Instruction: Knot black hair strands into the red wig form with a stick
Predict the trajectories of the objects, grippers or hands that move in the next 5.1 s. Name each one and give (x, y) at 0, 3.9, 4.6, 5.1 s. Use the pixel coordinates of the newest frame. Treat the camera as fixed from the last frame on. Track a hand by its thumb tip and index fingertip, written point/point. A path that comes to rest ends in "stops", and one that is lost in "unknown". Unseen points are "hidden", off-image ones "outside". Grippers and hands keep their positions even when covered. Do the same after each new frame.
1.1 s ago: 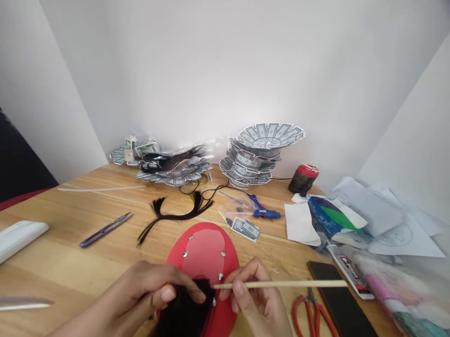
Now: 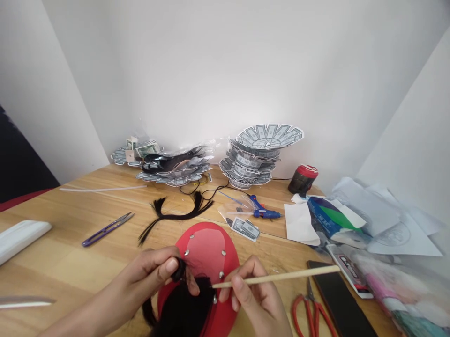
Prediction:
wooden hook stick: (277, 277) (280, 311) outside (241, 335)
small bundle of black hair strands: (179, 271) (183, 260) (181, 273) outside
left hand: (183, 258)/(193, 287) (180, 253)/(194, 267) (179, 268)/(188, 294) outside/(199, 335)
right hand: (235, 271)/(233, 288) (247, 281)/(247, 264) (189, 325)/outside unknown

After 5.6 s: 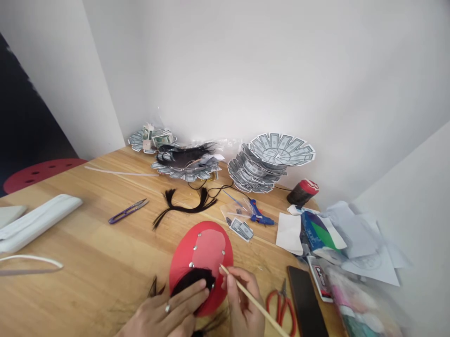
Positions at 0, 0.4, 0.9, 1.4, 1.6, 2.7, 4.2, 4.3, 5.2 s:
wooden hook stick: (256, 303) (241, 302) (238, 301) (238, 303) (239, 303) (238, 302) (272, 283) (270, 283) (264, 273)
small bundle of black hair strands: (202, 317) (205, 315) (201, 317) (201, 315) (201, 314) (201, 313) (210, 276) (212, 272) (211, 276)
right hand: (231, 277)/(227, 273) (224, 283)/(222, 287) (223, 282)/(220, 286) (221, 283)/(219, 286) (223, 282)/(221, 284) (223, 282)/(220, 284) (230, 272)/(225, 275) (230, 271)/(225, 274) (233, 267)/(226, 273)

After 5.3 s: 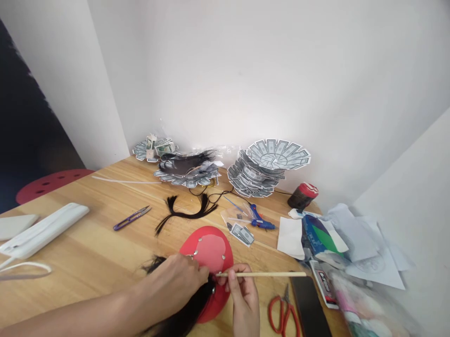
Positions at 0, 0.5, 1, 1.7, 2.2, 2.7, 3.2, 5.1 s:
wooden hook stick: (262, 274) (259, 271) (266, 289) (262, 279) (261, 280) (259, 278) (259, 273) (160, 303)
small bundle of black hair strands: (210, 280) (184, 289) (187, 257) (184, 261) (176, 267) (176, 258) (177, 260) (122, 249)
left hand: (188, 277)/(195, 285) (194, 280)/(203, 292) (192, 249)/(195, 275) (188, 252)/(195, 273) (177, 259)/(186, 279) (177, 252)/(184, 270) (178, 253)/(183, 274) (122, 248)/(134, 255)
right hand: (231, 268)/(225, 276) (232, 266)/(226, 274) (231, 274)/(224, 276) (233, 272)/(225, 279) (229, 271)/(222, 277) (229, 270)/(223, 277) (231, 267)/(224, 280) (144, 294)/(155, 280)

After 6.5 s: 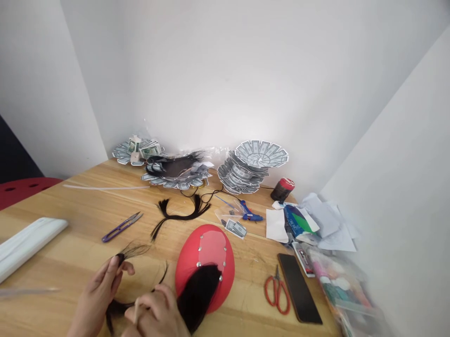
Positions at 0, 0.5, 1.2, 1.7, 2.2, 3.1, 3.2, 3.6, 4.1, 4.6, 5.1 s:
wooden hook stick: (136, 318) (209, 304) (281, 294) (257, 289) (245, 291) (246, 293) (245, 293) (244, 293) (251, 292) (264, 271) (264, 267)
small bundle of black hair strands: (120, 258) (127, 260) (220, 298) (219, 293) (215, 293) (215, 294) (214, 293) (214, 292) (214, 291) (215, 269) (218, 267)
left hand: (123, 259)/(127, 268) (129, 260)/(133, 271) (218, 298)/(211, 298) (215, 290)/(212, 293) (213, 286)/(209, 294) (209, 287)/(207, 296) (210, 286)/(207, 296) (210, 285)/(206, 298) (212, 285)/(209, 292) (213, 267)/(209, 282) (200, 267)/(204, 275)
right hand: (124, 323)/(130, 333) (198, 295)/(195, 300) (271, 262)/(260, 256) (231, 266)/(231, 269) (229, 272)/(229, 276) (227, 273)/(227, 277) (227, 273)/(227, 278) (227, 274)/(227, 278) (228, 271)/(227, 276) (233, 261)/(229, 270) (235, 259)/(230, 268)

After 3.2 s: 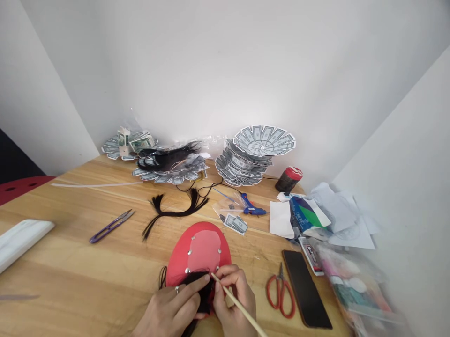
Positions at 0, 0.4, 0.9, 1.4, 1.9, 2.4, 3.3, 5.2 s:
wooden hook stick: (240, 306) (239, 306) (248, 303) (263, 280) (263, 275) (259, 269) (258, 270) (263, 285)
small bundle of black hair strands: (203, 306) (203, 305) (203, 305) (204, 279) (210, 273) (207, 278) (178, 287) (179, 318)
left hand: (197, 300)/(196, 308) (197, 299)/(195, 310) (200, 300)/(198, 303) (200, 279)/(198, 292) (189, 274)/(196, 281) (188, 281)/(192, 282) (184, 275)/(197, 280) (182, 307)/(198, 300)
right hand: (220, 280)/(219, 287) (220, 281)/(219, 287) (221, 278)/(220, 284) (226, 268)/(223, 277) (228, 267)/(224, 274) (230, 265)/(225, 274) (229, 265)/(224, 273) (229, 274)/(225, 279)

